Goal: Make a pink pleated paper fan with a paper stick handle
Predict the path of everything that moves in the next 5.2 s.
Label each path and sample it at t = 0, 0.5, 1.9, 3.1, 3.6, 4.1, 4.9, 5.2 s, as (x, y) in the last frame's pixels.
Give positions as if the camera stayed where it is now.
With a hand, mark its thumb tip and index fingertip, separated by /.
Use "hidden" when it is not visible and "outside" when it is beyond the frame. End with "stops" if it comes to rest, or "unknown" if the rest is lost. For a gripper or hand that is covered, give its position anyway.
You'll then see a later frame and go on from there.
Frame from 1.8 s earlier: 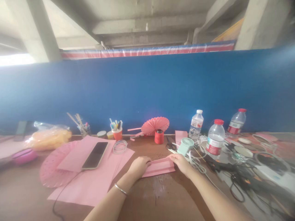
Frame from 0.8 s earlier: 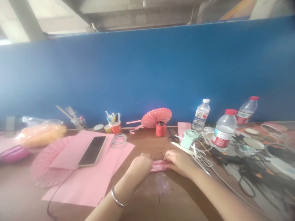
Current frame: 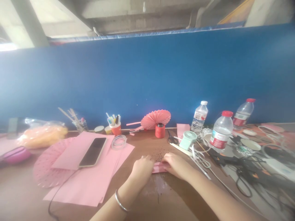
pink accordion-folded paper: (159, 167) (158, 167) (157, 156) (158, 164) (157, 160) (159, 160) stops
left hand: (148, 168)/(151, 167) (150, 165)/(153, 165) (150, 156)/(145, 147) (157, 163)/(157, 164) (147, 156)/(150, 157) (149, 158)/(149, 159) (146, 160)/(152, 160) (146, 161)/(151, 161)
right hand: (165, 166)/(162, 165) (164, 166)/(162, 165) (170, 154)/(170, 159) (163, 160)/(163, 164) (170, 155)/(170, 159) (170, 153)/(171, 158) (172, 157)/(167, 159) (175, 156)/(172, 160)

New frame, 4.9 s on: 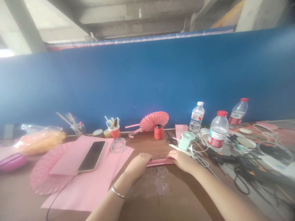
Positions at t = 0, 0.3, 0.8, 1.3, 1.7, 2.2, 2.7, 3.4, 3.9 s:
left hand: (146, 163)/(152, 162) (146, 163)/(151, 164) (149, 165)/(152, 167) (145, 166)/(146, 166) (152, 167)/(157, 165) (154, 164)/(154, 166) (155, 162)/(154, 163) (156, 166)/(156, 166) (159, 166)/(155, 168)
right hand: (171, 159)/(166, 161) (174, 157)/(172, 161) (163, 162)/(160, 164) (172, 161)/(174, 164) (175, 159)/(175, 163) (162, 162)/(163, 165) (162, 163)/(161, 163) (161, 165)/(166, 164) (162, 165)/(167, 166)

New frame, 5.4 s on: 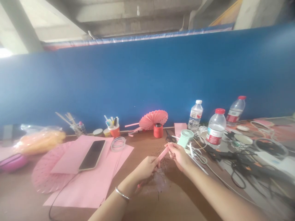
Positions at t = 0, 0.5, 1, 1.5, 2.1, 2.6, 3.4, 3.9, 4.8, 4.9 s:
pink accordion-folded paper: (158, 160) (156, 164) (156, 165) (156, 164) (160, 164) (158, 163) (155, 168) (166, 160) (172, 148) (173, 149)
left hand: (159, 159)/(158, 168) (163, 160)/(163, 166) (158, 153)/(160, 164) (160, 154)/(160, 164) (165, 163)/(164, 170) (161, 158)/(158, 169) (161, 157)/(160, 167) (164, 164)/(162, 174) (157, 155)/(157, 156) (156, 155)/(158, 156)
right hand: (169, 144)/(166, 147) (158, 154)/(159, 156) (161, 152)/(158, 151) (162, 152)/(158, 152) (164, 147)/(163, 154) (163, 151)/(161, 152) (172, 143)/(168, 151) (170, 144)/(174, 154) (168, 147)/(165, 150) (169, 147)/(166, 150)

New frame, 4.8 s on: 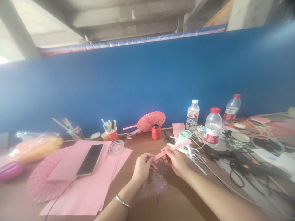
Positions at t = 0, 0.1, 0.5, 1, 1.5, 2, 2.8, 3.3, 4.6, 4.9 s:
pink accordion-folded paper: (170, 150) (171, 150) (173, 150) (163, 158) (166, 154) (167, 154) (154, 173) (166, 169) (167, 152) (162, 159)
left hand: (155, 157)/(155, 158) (154, 157)/(156, 158) (154, 159)/(157, 159) (155, 163)/(156, 167) (158, 163)/(159, 170) (153, 163)/(153, 170) (162, 164)/(163, 172) (163, 174)/(164, 180) (155, 164)/(159, 170) (160, 167)/(162, 161)
right hand: (166, 148)/(163, 152) (166, 148)/(164, 152) (163, 151)/(165, 156) (173, 142)/(177, 153) (163, 150)/(163, 158) (182, 138)/(182, 144) (168, 146)/(164, 155) (178, 141)/(182, 152) (165, 148)/(164, 155) (161, 153)/(163, 162)

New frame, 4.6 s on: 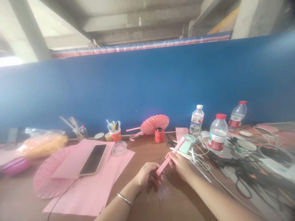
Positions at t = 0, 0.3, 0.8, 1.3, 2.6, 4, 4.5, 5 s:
pink accordion-folded paper: (171, 156) (165, 163) (165, 167) (163, 167) (170, 158) (175, 154) (176, 154) (173, 156)
left hand: (159, 168)/(163, 174) (163, 171)/(166, 165) (165, 174)/(168, 172) (162, 165)/(162, 167) (163, 168)/(162, 176) (165, 166)/(164, 175) (158, 160)/(161, 165) (159, 164)/(160, 171)
right hand: (169, 152)/(167, 159) (165, 156)/(166, 165) (166, 154)/(164, 162) (164, 155)/(165, 165) (179, 145)/(175, 150) (164, 159)/(156, 163) (171, 153)/(161, 156) (174, 148)/(166, 151)

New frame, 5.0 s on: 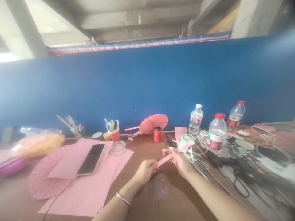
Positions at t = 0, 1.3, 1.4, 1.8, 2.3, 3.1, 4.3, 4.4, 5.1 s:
pink accordion-folded paper: (172, 155) (162, 165) (162, 165) (160, 165) (160, 165) (159, 169) (158, 158) (158, 157) (161, 153)
left hand: (158, 163)/(158, 170) (161, 167)/(160, 162) (162, 168)/(161, 165) (160, 168)/(160, 166) (157, 166)/(158, 167) (155, 164)/(158, 169) (157, 162)/(157, 161) (157, 162)/(157, 161) (161, 166)/(161, 164)
right hand: (173, 148)/(165, 151) (162, 158)/(163, 165) (161, 159)/(162, 165) (161, 159)/(159, 160) (162, 170)/(162, 167) (164, 171)/(163, 171) (159, 162)/(158, 163) stops

